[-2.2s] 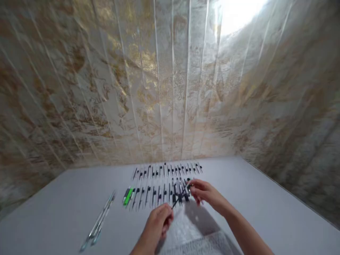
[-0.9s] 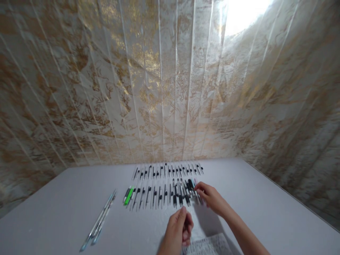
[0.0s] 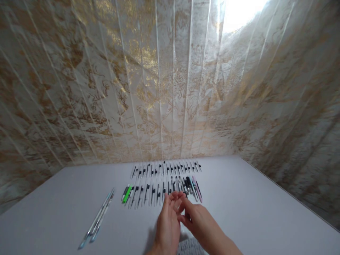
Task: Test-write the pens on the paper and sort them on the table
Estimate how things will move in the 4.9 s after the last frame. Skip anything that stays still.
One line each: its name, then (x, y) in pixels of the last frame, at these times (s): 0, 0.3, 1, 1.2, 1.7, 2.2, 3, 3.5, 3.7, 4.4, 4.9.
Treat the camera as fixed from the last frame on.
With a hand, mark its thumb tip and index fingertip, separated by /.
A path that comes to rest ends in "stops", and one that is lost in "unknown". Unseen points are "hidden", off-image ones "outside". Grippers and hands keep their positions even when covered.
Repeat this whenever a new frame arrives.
clear pen with pale blue ends: (92, 226) (92, 226) (92, 226) (92, 226) (92, 226) (96, 220) (175, 208) (176, 202) (179, 201) (179, 201) (188, 191)
left hand: (166, 191)/(177, 194) (177, 196)/(178, 188) (179, 197)/(180, 191) (178, 197)/(180, 191) (176, 195)/(178, 190) (109, 203)/(109, 203) (170, 210)/(173, 214) (171, 212)/(169, 206) (168, 207)/(166, 209) (166, 205)/(165, 209) (169, 206)/(169, 212)
right hand: (183, 219)/(179, 212) (198, 190)/(199, 194) (197, 179)/(200, 182) (199, 184)/(201, 185) (202, 182)/(200, 182) (206, 181)/(206, 181) (177, 197)/(185, 212) (184, 190)/(196, 205) (186, 188)/(199, 204) (188, 192)/(193, 201) (193, 186)/(193, 186)

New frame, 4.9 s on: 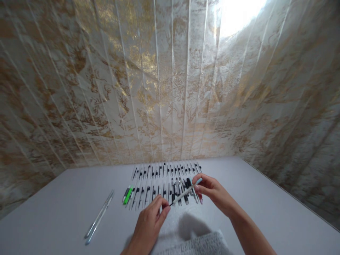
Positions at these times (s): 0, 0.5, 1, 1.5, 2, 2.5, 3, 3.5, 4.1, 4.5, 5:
clear pen with pale blue ends: (186, 192) (214, 187) (203, 190) (204, 193) (203, 190) stops
thin black ink refill: (172, 204) (183, 209) (183, 213) (199, 177) hidden hidden hidden hidden hidden hidden hidden
left hand: (169, 207)/(168, 213) (170, 221)/(170, 227) (172, 223)/(172, 229) (185, 215)/(181, 226) (200, 236)/(200, 238) (209, 218)/(210, 217) (203, 216)/(204, 216) (202, 216)/(204, 216) (204, 216)/(206, 215) (197, 190)/(196, 201) (178, 182)/(187, 189)
right hand: (192, 187)/(192, 187) (209, 177)/(211, 181) (203, 183)/(198, 182) (194, 181)/(197, 192) (204, 200)/(201, 189) (206, 201)/(199, 188) (208, 202)/(198, 187) (212, 206)/(198, 186) (210, 200)/(198, 185) (197, 198)/(193, 192) (191, 197)/(192, 197)

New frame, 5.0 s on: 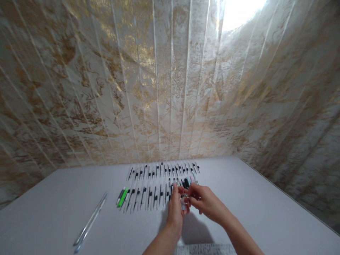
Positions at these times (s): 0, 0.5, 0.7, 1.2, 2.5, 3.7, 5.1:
clear pen with grey-green ends: (90, 219) (90, 219) (90, 219) (90, 219) (90, 219) (94, 211) (177, 206)
left hand: (176, 184)/(185, 191) (181, 189)/(184, 189) (187, 189)/(186, 190) (170, 208)/(168, 199) (121, 203)/(118, 198) (93, 213)/(89, 218) (167, 214)/(166, 219)
right hand: (189, 199)/(190, 200) (187, 206)/(179, 203) (192, 199)/(190, 200) (197, 177)/(198, 178) (203, 183)/(200, 181) (203, 189)/(200, 183) (187, 189)/(199, 207)

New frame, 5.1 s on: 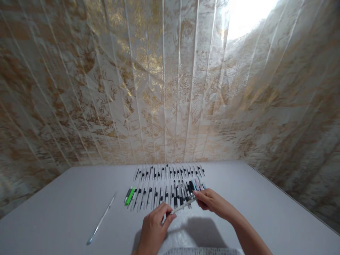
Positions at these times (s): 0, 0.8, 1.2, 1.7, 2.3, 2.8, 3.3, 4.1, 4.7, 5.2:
clear pen with grey-green ends: (182, 207) (185, 210) (191, 202) (223, 190) (210, 194) stops
thin black ink refill: hidden hidden (177, 214) (186, 212) (186, 214) (188, 215) (188, 216) (185, 215) (196, 214) (210, 193)
left hand: (173, 214)/(171, 219) (175, 216)/(174, 223) (176, 216)/(176, 223) (177, 221)/(176, 234) (177, 222)/(177, 235) (178, 223)/(178, 235) (180, 224)/(179, 236) (176, 207)/(178, 231) (184, 215)/(181, 228) (185, 217)/(180, 230)
right hand: (192, 190)/(204, 209) (193, 201)/(199, 210) (195, 200)/(196, 200) (218, 178)/(221, 185) (214, 192)/(208, 191) (210, 188)/(206, 186) unknown

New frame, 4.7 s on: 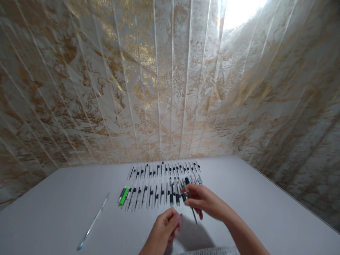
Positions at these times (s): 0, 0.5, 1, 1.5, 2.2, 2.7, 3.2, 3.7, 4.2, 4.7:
clear pen with light blue cap: (93, 221) (93, 221) (93, 221) (93, 221) (93, 221) (93, 221) (93, 221) (93, 221) (94, 218) (167, 205)
thin black ink refill: (192, 210) (205, 188) stops
left hand: (180, 213)/(177, 225) (181, 215)/(176, 227) (178, 210)/(177, 221) (160, 198)/(169, 196) (175, 216)/(174, 197) (147, 193)/(147, 182) (106, 208)/(103, 197) (100, 213)/(98, 204) (98, 212)/(95, 214) (154, 214)/(155, 216)
right hand: (188, 199)/(186, 195) (205, 183)/(203, 179) (187, 199)/(184, 197) (173, 222)/(168, 214) (203, 180)/(207, 185) (209, 189)/(209, 188) (206, 197)/(204, 183) (211, 192)/(204, 181) (211, 192)/(203, 181) (186, 190)/(186, 202)

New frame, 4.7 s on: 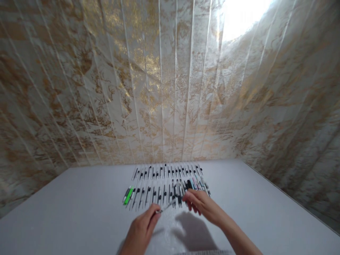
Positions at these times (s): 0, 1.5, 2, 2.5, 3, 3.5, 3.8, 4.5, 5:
clear pen with light blue cap: (169, 205) (178, 208) (217, 177) (211, 190) stops
thin black ink refill: hidden hidden (178, 205) (179, 206) (184, 194) (211, 183) (210, 188) stops
left hand: (156, 214)/(158, 216) (167, 218)/(165, 222) (168, 220)/(165, 231) (169, 220)/(167, 231) (180, 207)/(179, 222) (185, 216)/(186, 226) (181, 207)/(182, 207) (173, 201)/(180, 202) (174, 207)/(179, 197)
right hand: (187, 192)/(188, 203) (185, 204)/(190, 206) (214, 171)/(216, 175) (209, 181)/(208, 186) (184, 194)/(183, 200) (211, 183)/(211, 186) (213, 185)/(210, 187) (184, 211)/(185, 215) (189, 215)/(187, 215)

